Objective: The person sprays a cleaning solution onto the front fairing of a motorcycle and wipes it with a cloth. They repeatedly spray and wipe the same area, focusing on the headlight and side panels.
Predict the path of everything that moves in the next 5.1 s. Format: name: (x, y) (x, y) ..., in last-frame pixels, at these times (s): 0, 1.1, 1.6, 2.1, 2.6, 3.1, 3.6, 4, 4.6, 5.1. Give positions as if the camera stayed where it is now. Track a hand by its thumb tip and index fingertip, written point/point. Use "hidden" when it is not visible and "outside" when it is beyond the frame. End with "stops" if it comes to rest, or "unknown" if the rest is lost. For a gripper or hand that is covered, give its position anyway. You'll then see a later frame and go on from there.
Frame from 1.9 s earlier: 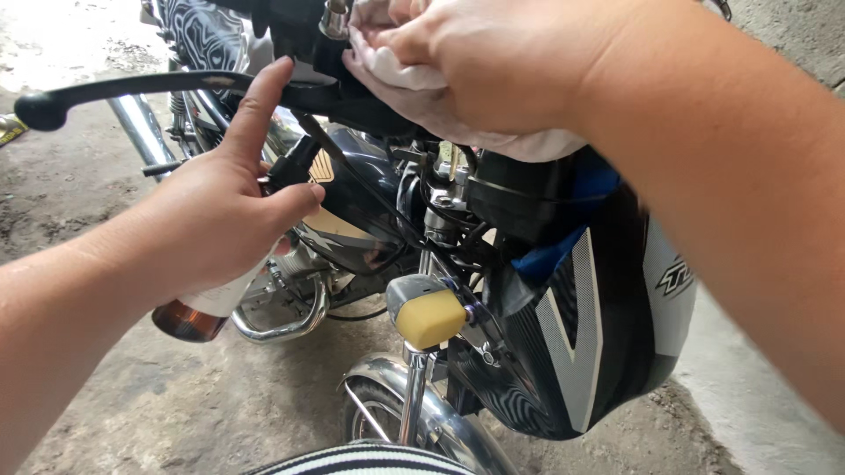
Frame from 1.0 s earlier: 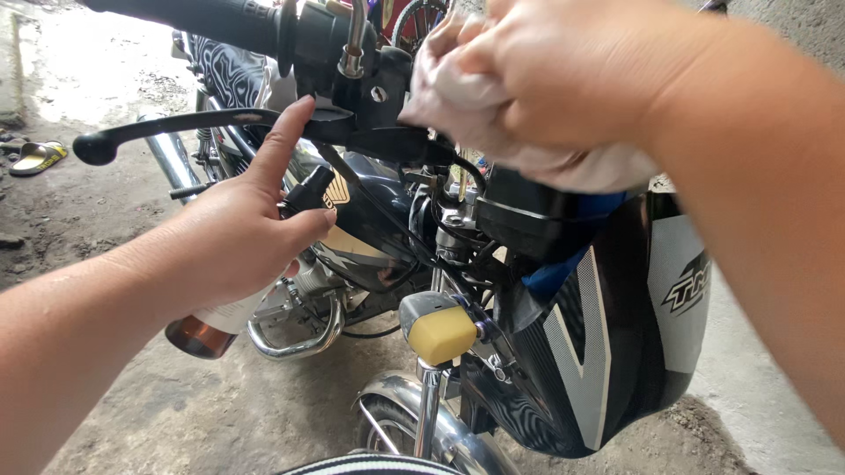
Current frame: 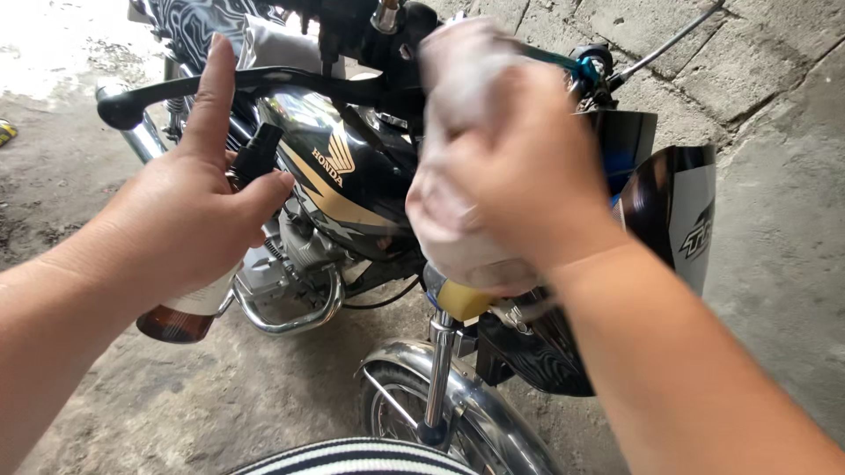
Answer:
amber spray bottle with white label: (214, 251) (251, 337) (118, 277) (67, 235) (110, 243) (196, 232) (313, 247) (332, 263) (386, 247) (420, 257)
pale pink cloth: (469, 152) (377, 193) (276, 211) (364, 205) (304, 229) (346, 248) (458, 270) (563, 269) (548, 293) (688, 219)
left hand: (281, 190)/(215, 48) (332, 277)/(337, 158) (189, 227)/(187, 156) (114, 176)/(114, 117) (169, 192)/(170, 131) (253, 175)/(260, 127) (386, 195)/(365, 111) (411, 198)/(404, 133) (468, 189)/(465, 121) (511, 207)/(533, 143)
right hand: (453, 141)/(454, 97) (435, 80)/(353, 94) (332, 122)/(274, 132) (420, 93)/(354, 107) (350, 112)/(309, 122) (366, 164)/(326, 170) (542, 152)/(456, 168) (623, 165)/(590, 182) (505, 332)/(545, 275) (677, 202)/(698, 176)

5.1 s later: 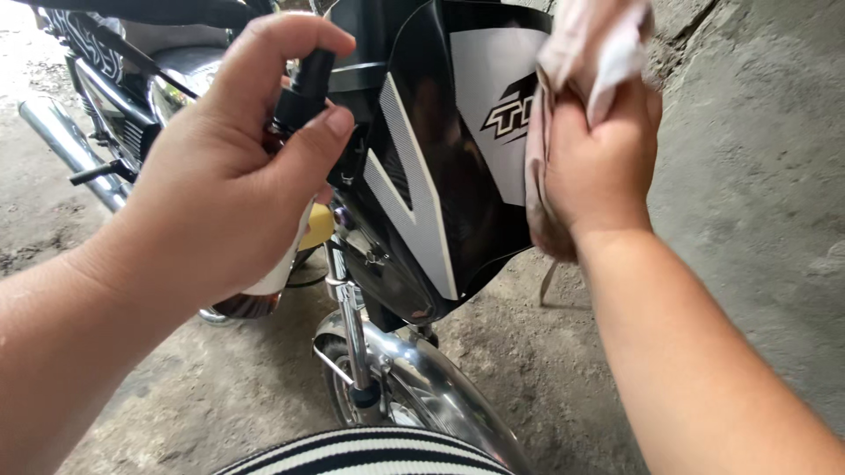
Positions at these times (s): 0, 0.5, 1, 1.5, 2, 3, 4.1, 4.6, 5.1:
amber spray bottle with white label: (275, 198) (284, 143) (359, 169) (344, 137) (321, 186) (300, 258) (339, 292) (351, 301) (359, 315)
pale pink cloth: (581, 106) (557, 163) (555, 170) (541, 174) (449, 117) (420, 190) (520, 9) (586, 90) (505, 44)
left hand: (350, 125)/(350, 54) (366, 71)/outside (454, 94)/(459, 49) (444, 21)/(415, 33) (380, 94)/(366, 78) (378, 174)/(379, 120) (415, 208)/(379, 153) (428, 226)/(378, 131) (436, 233)/(392, 116)
right hand: (564, 91)/(579, 60) (545, 143)/(561, 121) (540, 150)/(552, 129) (523, 161)/(539, 137) (425, 155)/(455, 81) (387, 251)/(388, 173) (491, 27)/outside (565, 96)/(589, 86) (492, 115)/(545, 29)

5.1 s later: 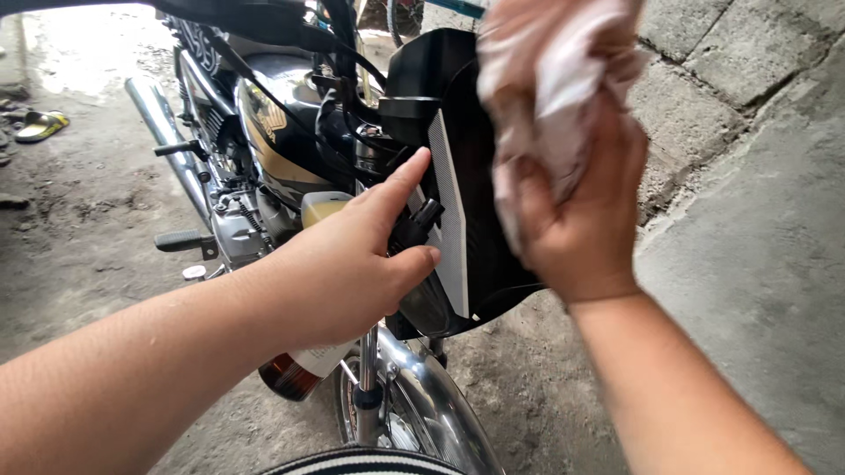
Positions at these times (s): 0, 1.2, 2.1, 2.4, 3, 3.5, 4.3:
amber spray bottle with white label: (341, 310) (338, 306) (350, 306) (340, 298) (337, 298) (301, 339) (303, 289)
pale pink cloth: (554, 92) (600, 59) (635, 56) (483, 84) (442, 76) (386, 145) (561, 143)
left hand: (437, 255)/(428, 135) (428, 261)/(419, 154) (423, 258)/(401, 180) (416, 249)/(404, 168) (405, 251)/(393, 175) (375, 288)/(354, 230) (387, 238)/(404, 137)
right hand: (526, 158)/(598, 87) (557, 99)/(621, 32) (593, 82)/(650, 35) (451, 185)/(495, 115) (433, 150)/(451, 69) (409, 207)/(384, 162) (492, 199)/(609, 141)

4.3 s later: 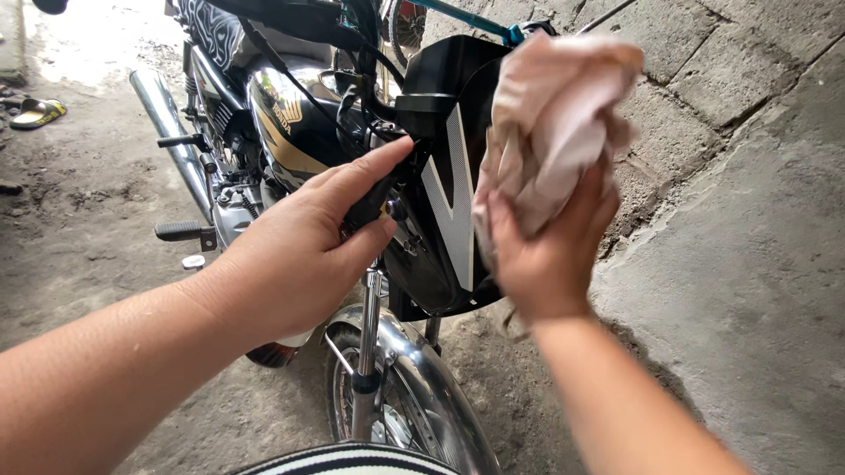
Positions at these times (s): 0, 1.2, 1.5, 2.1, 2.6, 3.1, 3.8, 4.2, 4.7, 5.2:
amber spray bottle with white label: (317, 277) (316, 266) (313, 230) (330, 219) (376, 214) (395, 238) (386, 133) (398, 92) (383, 129) (367, 168)
pale pink cloth: (554, 139) (437, 131) (413, 269) (501, 184) (519, 329) (510, 361) (504, 373) (504, 382) (507, 383) (573, 264)
left hand: (396, 227)/(411, 133) (381, 211)/(359, 104) (371, 193)/(365, 100) (388, 169)/(378, 86) (457, 211)/(476, 126) (467, 200)/(477, 170) (474, 92)/(430, 80) (494, 101)/(481, 85) (533, 164)/(559, 137) (441, 123)/(412, 46)
right hand: (491, 193)/(598, 136) (437, 169)/(440, 140) (386, 304)/(375, 295) (524, 234)/(530, 190) (540, 328)/(533, 314) (526, 354)/(526, 334) (520, 365)/(521, 343) (518, 373)/(522, 347) (524, 378)/(526, 352) (601, 257)/(581, 255)

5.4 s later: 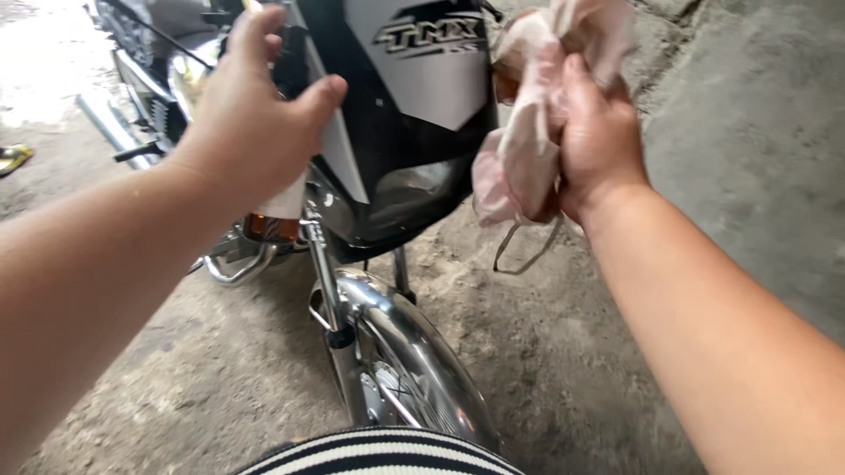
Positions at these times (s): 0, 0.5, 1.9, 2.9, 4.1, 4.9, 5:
amber spray bottle with white label: (281, 145) (255, 151) (251, 234) (342, 244) (318, 237) (356, 264) (339, 215)
pale pink cloth: (541, 106) (353, 140) (363, 174) (449, 164) (511, 189) (500, 162) (470, 177)
left hand: (338, 87)/(284, 13) (295, 55)/(286, 55) (319, 177)/(305, 133) (397, 200)/(403, 189) (384, 184)/(387, 151) (411, 195)/(415, 180) (369, 130)/(390, 147)
right hand: (565, 63)/(552, 64) (337, 193)/(316, 145) (352, 249)/(330, 232) (536, 130)/(480, 115) (525, 90)/(510, 115) (602, 50)/(562, 45) (555, 125)/(516, 119)

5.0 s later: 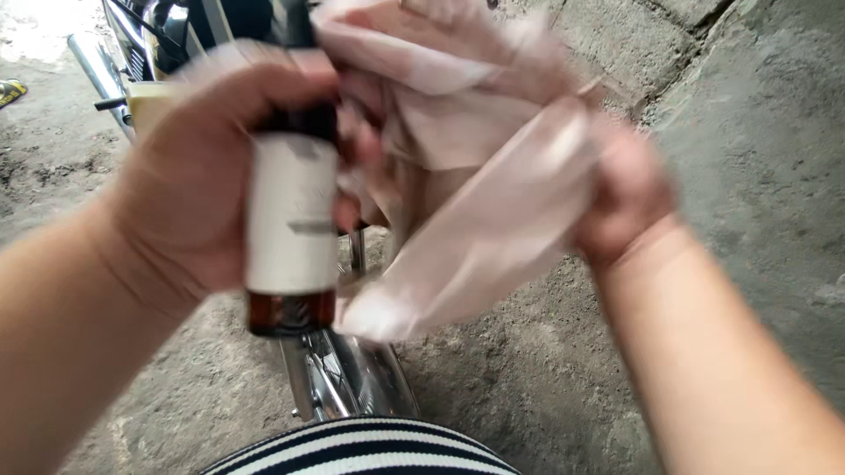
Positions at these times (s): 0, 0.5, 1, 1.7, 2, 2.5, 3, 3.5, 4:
amber spray bottle with white label: (293, 185) (244, 110) (230, 269) (188, 151) (181, 158) (152, 144) (143, 147) (174, 178) (214, 208)
pale pink cloth: (462, 158) (404, 201) (424, 167) (365, 48) (448, 75) (363, 128) (364, 70) (362, 59) (495, 158)
left hand: (335, 88)/(363, 112) (241, 42)/(306, 73) (266, 138)/(340, 151) (218, 81)/(199, 18) (217, 89)/(217, 34) (195, 75)/(223, 53) (174, 61)/(189, 47) (228, 118)/(225, 74) (281, 171)/(258, 13)
right hand: (570, 111)/(529, 99) (506, 161)/(373, 137) (544, 40)/(462, 33) (307, 90)/outside outside (243, 202)/(201, 190) (240, 130)/(232, 112) (332, 92)/(305, 64) (526, 33)/(537, 37)

